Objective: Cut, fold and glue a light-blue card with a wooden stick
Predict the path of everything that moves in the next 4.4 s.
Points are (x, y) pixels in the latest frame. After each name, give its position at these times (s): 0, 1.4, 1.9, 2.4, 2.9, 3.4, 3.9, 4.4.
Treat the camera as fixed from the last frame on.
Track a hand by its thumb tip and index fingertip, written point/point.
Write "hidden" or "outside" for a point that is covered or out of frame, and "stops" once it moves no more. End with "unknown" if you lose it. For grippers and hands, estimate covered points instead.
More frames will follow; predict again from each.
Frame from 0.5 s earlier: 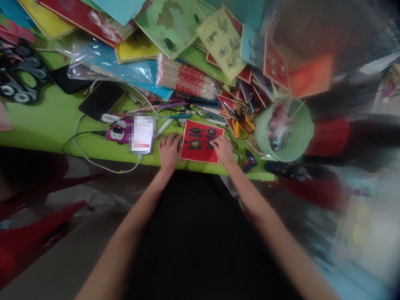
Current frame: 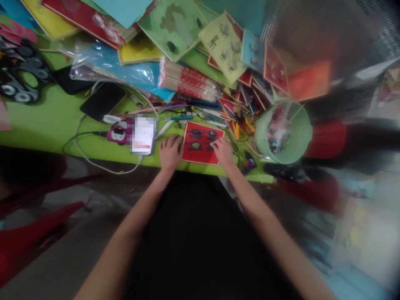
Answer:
blue hot glue gun: (250, 162) (251, 164) (252, 165) (253, 167) (234, 164) (232, 162) stops
pale round pebble: (196, 146) hidden hidden (197, 140) (204, 150) (206, 154) stops
left hand: (182, 145)/(182, 137) (195, 147)/(199, 145) (194, 146)/(199, 141) (198, 141)/(198, 139) (206, 154)/(206, 146) (207, 159)/(209, 147) stops
right hand: (213, 143)/(212, 147) (252, 167)/(253, 168) (248, 166)/(249, 169) (245, 173)/(243, 172) (230, 171)/(229, 169) (226, 169)/(226, 168) (223, 169)/(223, 169) (223, 168)/(224, 170)

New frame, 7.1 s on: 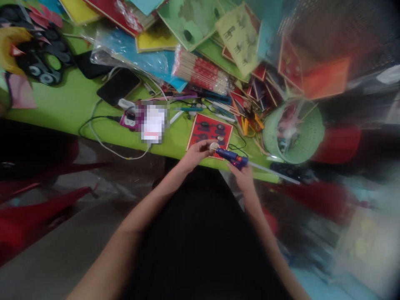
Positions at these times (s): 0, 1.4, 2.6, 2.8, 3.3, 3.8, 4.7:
blue hot glue gun: (234, 158) (237, 156) (252, 160) stops
pale round pebble: (214, 147) (213, 146) (210, 147) (212, 149) (212, 154) (211, 156) hidden
left hand: (215, 152)/(217, 142) (215, 150)/(217, 140) (212, 153)/(214, 143) (213, 155)/(216, 145) (212, 155)/(216, 150) (212, 155)/(213, 152) (206, 137)/(206, 135)

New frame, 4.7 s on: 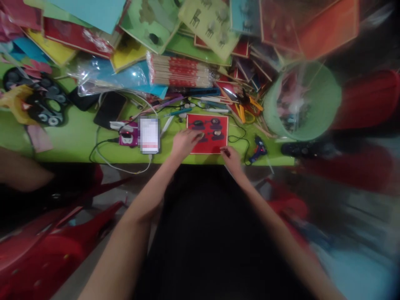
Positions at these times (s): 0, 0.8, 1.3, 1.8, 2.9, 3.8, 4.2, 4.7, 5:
left hand: (201, 136)/(202, 133) (200, 139)/(204, 135) (201, 138)/(204, 134) (190, 143)/(191, 135) stops
right hand: (221, 151)/(219, 150) (222, 151)/(220, 151) (222, 151)/(220, 151) (206, 149)/(201, 138) (203, 148)/(197, 135) (217, 132)/(217, 134) (217, 122)/(215, 120) (228, 126)/(226, 124) (229, 142)/(230, 145)

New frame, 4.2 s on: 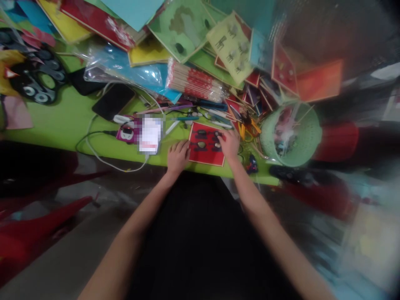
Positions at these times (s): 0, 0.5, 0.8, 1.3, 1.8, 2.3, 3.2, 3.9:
red card with wooden frame and pebble figures: (207, 144) (207, 144) (207, 145) (205, 149) (205, 150) (205, 154) (208, 155) (217, 152)
pale round pebble: (201, 145) (201, 145) (201, 145) (198, 148) (198, 149) (199, 154) (201, 153) (206, 153)
left hand: (189, 149)/(190, 141) (188, 149)/(189, 141) (187, 150)/(190, 142) (184, 152)/(187, 144) (181, 158)/(184, 151) (182, 166)/(184, 164) (188, 157)/(191, 158) (195, 150)/(203, 153)
right hand: (220, 136)/(218, 133) (229, 141)/(227, 139) (227, 156)/(227, 158) (233, 158)/(232, 160) (221, 166)/(222, 169) (221, 173)/(221, 175) (222, 174)/(223, 173) (233, 175)/(234, 173)

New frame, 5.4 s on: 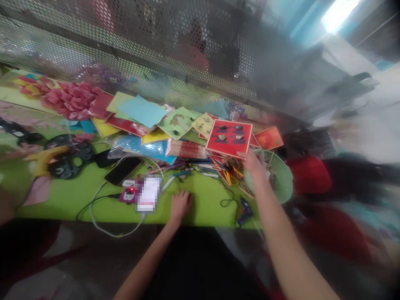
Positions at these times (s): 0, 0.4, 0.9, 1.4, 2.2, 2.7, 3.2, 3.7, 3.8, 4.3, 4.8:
red card with wooden frame and pebble figures: (229, 137) (226, 130) stops
pale round pebble: (221, 137) (220, 129) stops
light-blue paper sheet: (143, 111) (143, 111) (143, 111) (143, 111) (143, 112) (170, 144) (202, 183) (203, 198) (202, 197) (194, 198) (194, 198)
left hand: (190, 195)/(189, 197) (191, 196)/(190, 197) (193, 197)/(191, 197) (192, 198)/(191, 197) (193, 200)/(192, 199) (193, 199)/(192, 199) (185, 196)/(188, 194) (187, 203)/(188, 195) (191, 203)/(193, 192) stops
right hand: (236, 151)/(237, 147) (239, 133)/(242, 133) (221, 141)/(221, 134) (188, 153)/(184, 142) (157, 129)/(151, 121) unknown

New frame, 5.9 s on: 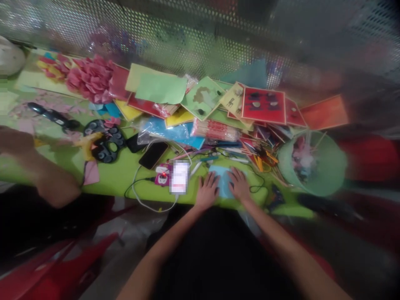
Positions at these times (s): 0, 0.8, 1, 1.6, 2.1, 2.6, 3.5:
left hand: (218, 188)/(219, 177) (215, 172)/(218, 164) (201, 153)/(204, 145) (192, 129)/(192, 131) (192, 130)/(190, 130) (192, 130)/(192, 135) (217, 190)/(219, 177)

